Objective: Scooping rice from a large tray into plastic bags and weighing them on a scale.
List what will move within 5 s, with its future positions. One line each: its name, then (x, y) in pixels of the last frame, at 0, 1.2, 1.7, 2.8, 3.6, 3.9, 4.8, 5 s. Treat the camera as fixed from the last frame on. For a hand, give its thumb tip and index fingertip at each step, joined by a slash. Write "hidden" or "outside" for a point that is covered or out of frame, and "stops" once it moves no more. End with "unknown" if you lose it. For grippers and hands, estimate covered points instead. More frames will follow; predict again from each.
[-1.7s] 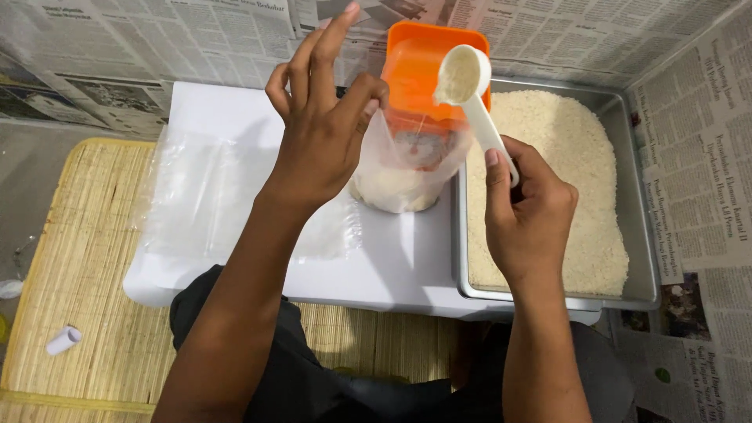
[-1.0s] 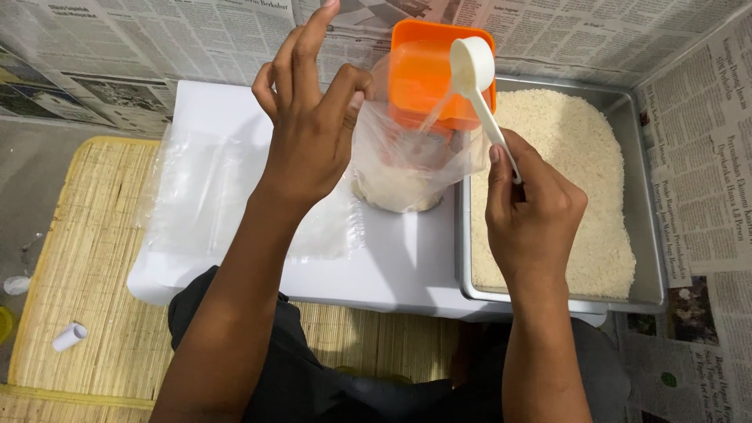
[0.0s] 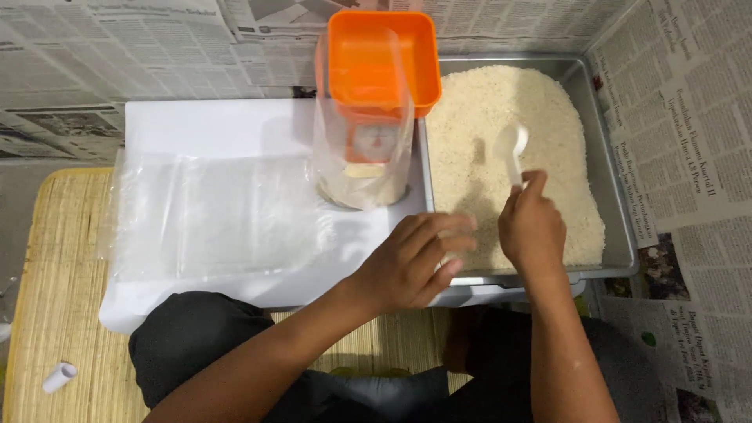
white plastic measuring scoop: (512, 153) (494, 131) (456, 94) (387, 95) (518, 159) (491, 179) (508, 126) (475, 87)
left hand: (459, 264)/(471, 240) (462, 248)/(485, 222) (333, 148)/(372, 145) (311, 140)/(332, 147) (458, 239)/(466, 198) (450, 229)/(442, 181) (446, 249)/(457, 236) (322, 135)/(348, 138)
right hand: (519, 189)/(527, 184) (515, 171)/(502, 165) (486, 160)/(471, 139) (428, 154)/(412, 125) (532, 199)/(535, 197) (502, 212)/(502, 206) (531, 173)/(513, 169) (516, 135)/(499, 136)

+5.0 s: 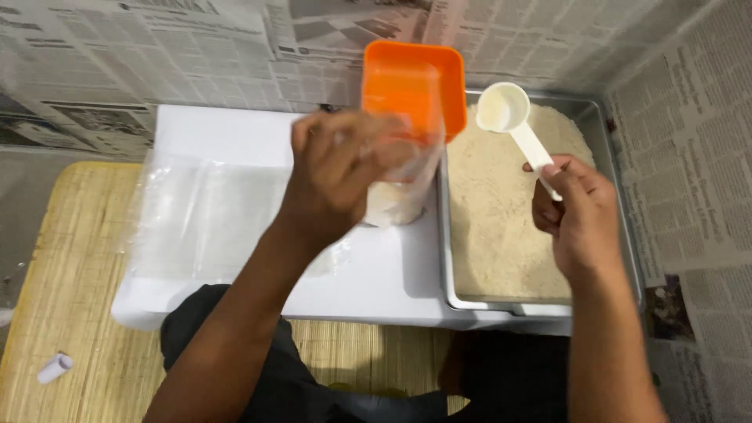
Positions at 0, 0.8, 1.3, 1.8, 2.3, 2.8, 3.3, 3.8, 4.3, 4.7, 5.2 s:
white plastic measuring scoop: (515, 125) (433, 98) (420, 107) (525, 213) (506, 215) (515, 190) (552, 162) (526, 82) (417, 102) (416, 100) (546, 142)
clear plastic bag with rice: (403, 165) (393, 156) (396, 158) (398, 152) (398, 152) (398, 152) (398, 152) (398, 152) (386, 161) (392, 161) (398, 150)
left hand: (379, 155)/(400, 159) (351, 120)/(356, 123) (351, 123)/(361, 124) (440, 292)/(445, 291) (462, 294)/(473, 250) (465, 296)/(476, 251) (463, 295)/(490, 279) (355, 152)/(383, 143) (350, 131)/(347, 131) (352, 129)/(353, 126) (474, 279)/(491, 247)
right hand: (550, 173)/(532, 171) (473, 143)/(475, 134) (475, 149)/(466, 127) (563, 215)/(552, 209) (531, 217)/(532, 215) (536, 194)/(539, 194) (582, 173)/(579, 185) (558, 128)/(549, 124) (455, 144)/(453, 127) (471, 143)/(460, 122) (574, 168)/(569, 156)

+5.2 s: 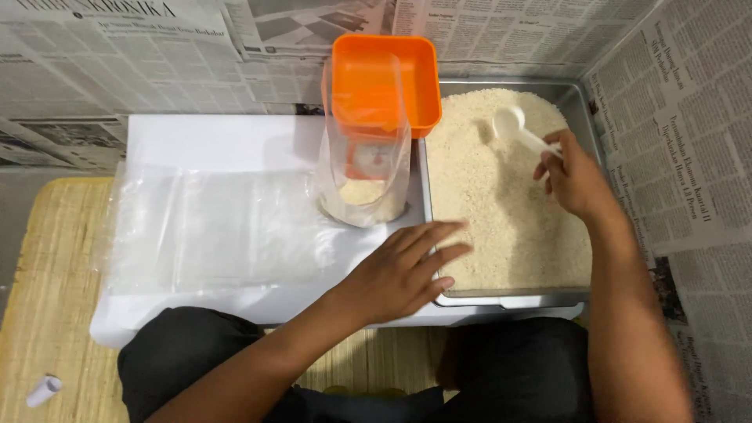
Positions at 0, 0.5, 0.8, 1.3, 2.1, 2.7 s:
white plastic measuring scoop: (519, 132) (519, 170) (541, 156) (522, 81) (400, 104) (403, 102)
left hand: (450, 277)/(465, 243) (439, 262)/(439, 213) (439, 262)/(433, 209) (418, 244)/(419, 244) (330, 167)/(343, 158) (324, 171)/(333, 168)
right hand: (549, 156)/(543, 144) (552, 188)/(542, 185) (572, 176)/(566, 173) (558, 129)/(545, 115) (444, 149)/(440, 122) (452, 148)/(442, 120)

